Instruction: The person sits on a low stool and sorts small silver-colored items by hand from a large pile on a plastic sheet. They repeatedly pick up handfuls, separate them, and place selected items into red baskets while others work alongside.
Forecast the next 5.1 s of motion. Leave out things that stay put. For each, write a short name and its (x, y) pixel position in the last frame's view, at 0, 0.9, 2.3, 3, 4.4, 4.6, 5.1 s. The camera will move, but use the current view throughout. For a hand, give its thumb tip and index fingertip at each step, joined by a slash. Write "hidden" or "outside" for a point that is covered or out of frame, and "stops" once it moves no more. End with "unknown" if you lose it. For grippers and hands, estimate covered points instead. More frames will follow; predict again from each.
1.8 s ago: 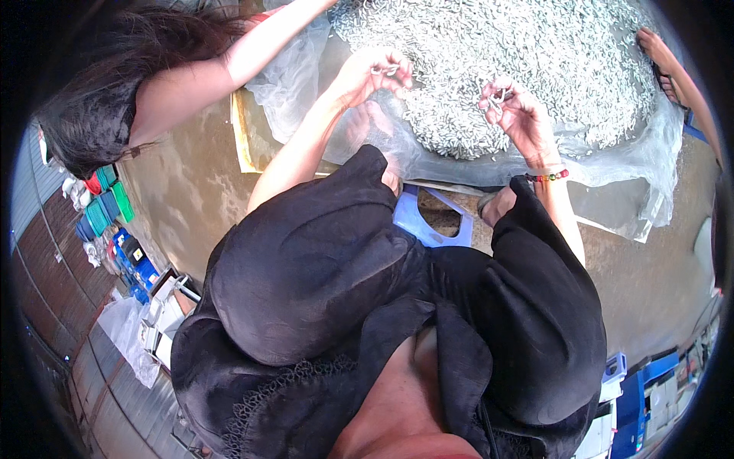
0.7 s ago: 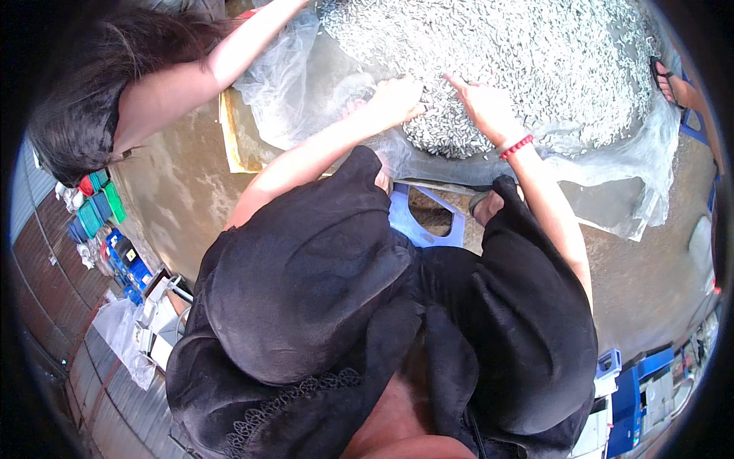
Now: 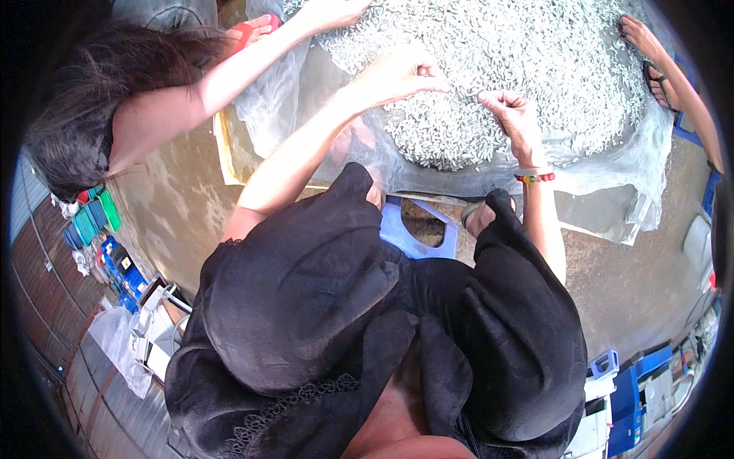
left hand: (438, 89)/(434, 83) (441, 59)/(450, 59) (422, 95)/(426, 87) (390, 23)/(384, 52) (431, 84)/(425, 69) (434, 88)/(427, 77) (419, 72)/(409, 63)
right hand: (485, 97)/(482, 100) (467, 108)/(473, 107) (468, 113)/(473, 109) (464, 106)/(466, 100) (512, 94)/(496, 97) (525, 93)/(504, 92) (531, 84)/(488, 66)

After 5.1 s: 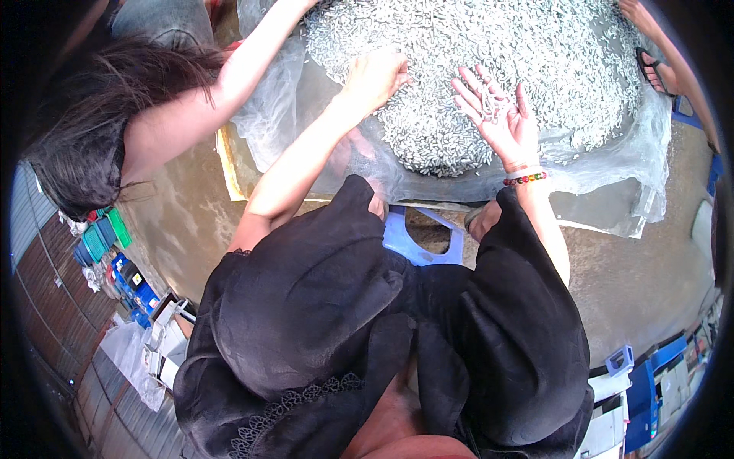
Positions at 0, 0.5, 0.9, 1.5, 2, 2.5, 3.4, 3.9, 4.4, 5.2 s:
handful of small silver fish: (491, 107) (501, 112) (494, 117) (498, 113) (487, 123) (486, 132) hidden hidden (497, 121) hidden
left hand: (411, 80)/(400, 72) (413, 81)/(398, 70) (405, 68)/(408, 77) (428, 93)/(424, 85) (455, 90)/(445, 81) (452, 88)/(443, 79) (486, 153)/(502, 141) (428, 113)/(430, 99) (426, 79)/(431, 64) (427, 92)/(425, 92)
right hand: (522, 83)/(478, 68) (523, 82)/(483, 66) (520, 82)/(463, 80) (535, 86)/(471, 75) (492, 96)/(465, 95) (517, 85)/(459, 77) (487, 103)/(458, 103) (478, 105)/(468, 90) (489, 101)/(483, 104) (434, 109)/(431, 103)

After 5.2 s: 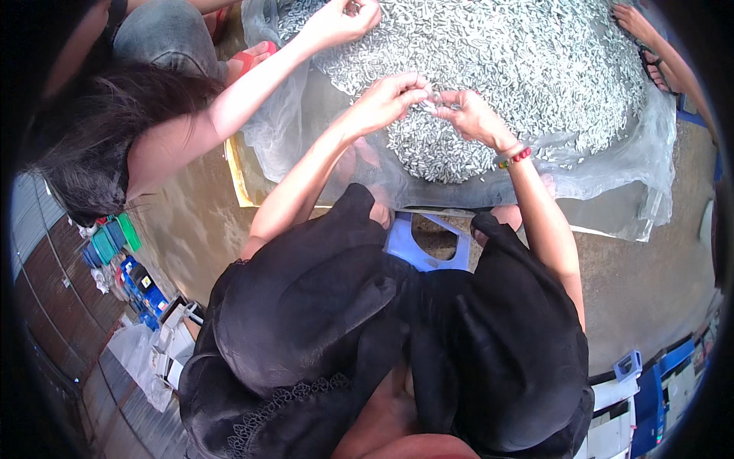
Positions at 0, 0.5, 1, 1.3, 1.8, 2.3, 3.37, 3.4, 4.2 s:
handful of small silver fish: hidden hidden (483, 118) (480, 128) (494, 126) (486, 123) (493, 132) (492, 131) (490, 126)
left hand: (427, 100)/(426, 99) (377, 79)/(391, 75) (454, 113)/(454, 109) (451, 103)/(446, 93) (428, 106)/(427, 97) (443, 97)/(441, 88) (427, 93)/(424, 89) (429, 95)/(423, 87) (441, 102)/(446, 94)
right hand: (435, 117)/(433, 110) (446, 92)/(442, 90) (474, 97)/(466, 95) (464, 107)/(463, 109) (480, 103)/(479, 108) (475, 101)/(472, 107) (489, 105)/(481, 117) (486, 104)/(478, 117) (480, 106)/(477, 104)

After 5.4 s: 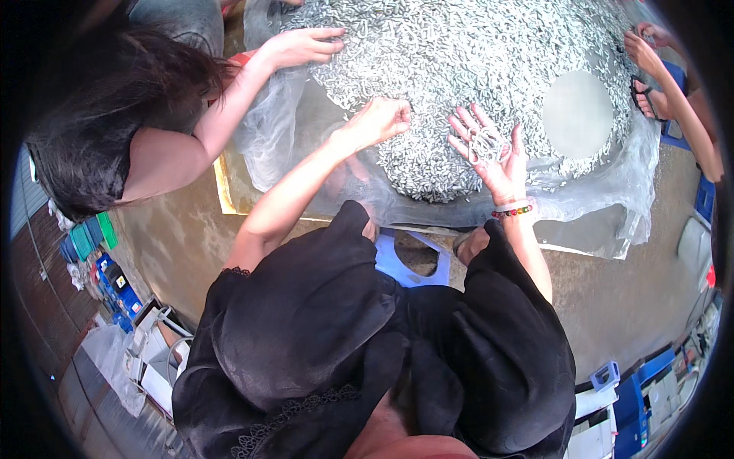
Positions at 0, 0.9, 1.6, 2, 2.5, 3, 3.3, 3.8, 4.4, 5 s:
handful of small silver fish: (486, 145) (576, 26) hidden hidden hidden hidden hidden hidden hidden hidden
few small silver fish: hidden hidden hidden hidden hidden (476, 134) (474, 123) (506, 116) (497, 132) (444, 146)
few small silver fish: hidden hidden hidden hidden hidden hidden hidden hidden (376, 101) (394, 109)
left hand: (407, 125)/(407, 119) (499, 111)/(515, 102) (433, 127)/(429, 111) (411, 119)/(424, 113) (406, 105)/(406, 104) (429, 146)/(423, 138) (421, 135)/(430, 123) (417, 114)/(414, 107) (392, 83)/(391, 100) (419, 131)/(413, 124)
right hand: (523, 123)/(473, 107) (601, 26)/outside (459, 119)/(446, 93) (492, 149)/(485, 138) (451, 150)/(444, 135) (480, 134)/(479, 117) (485, 126)/(484, 111) (510, 114)/(503, 104) (505, 131)/(501, 119) (436, 149)/(445, 142)

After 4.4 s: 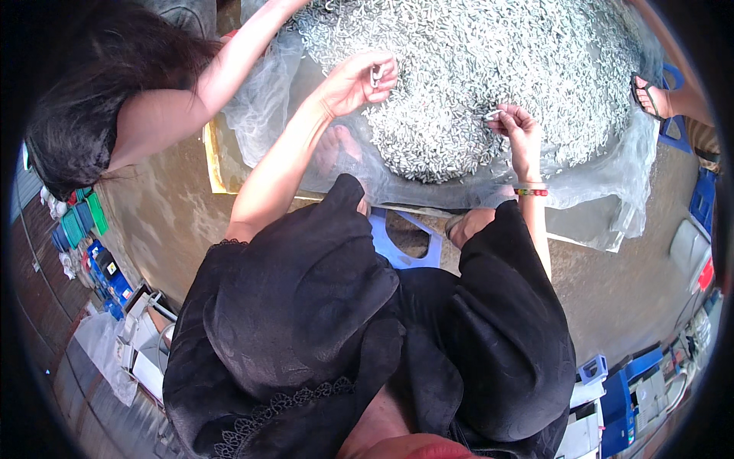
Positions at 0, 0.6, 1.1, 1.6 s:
few small silver fish: (495, 116) (440, 126) (475, 126) (479, 130)
few small silver fish: (374, 76) (392, 84) (406, 92) hidden
left hand: (391, 58)/(389, 75) (416, 110)/(410, 103) (422, 83)/(409, 90) (427, 131)/(430, 126)
right hand: (504, 114)/(500, 103) (432, 130)/(442, 123) (475, 116)/(471, 115) (480, 121)/(473, 106)

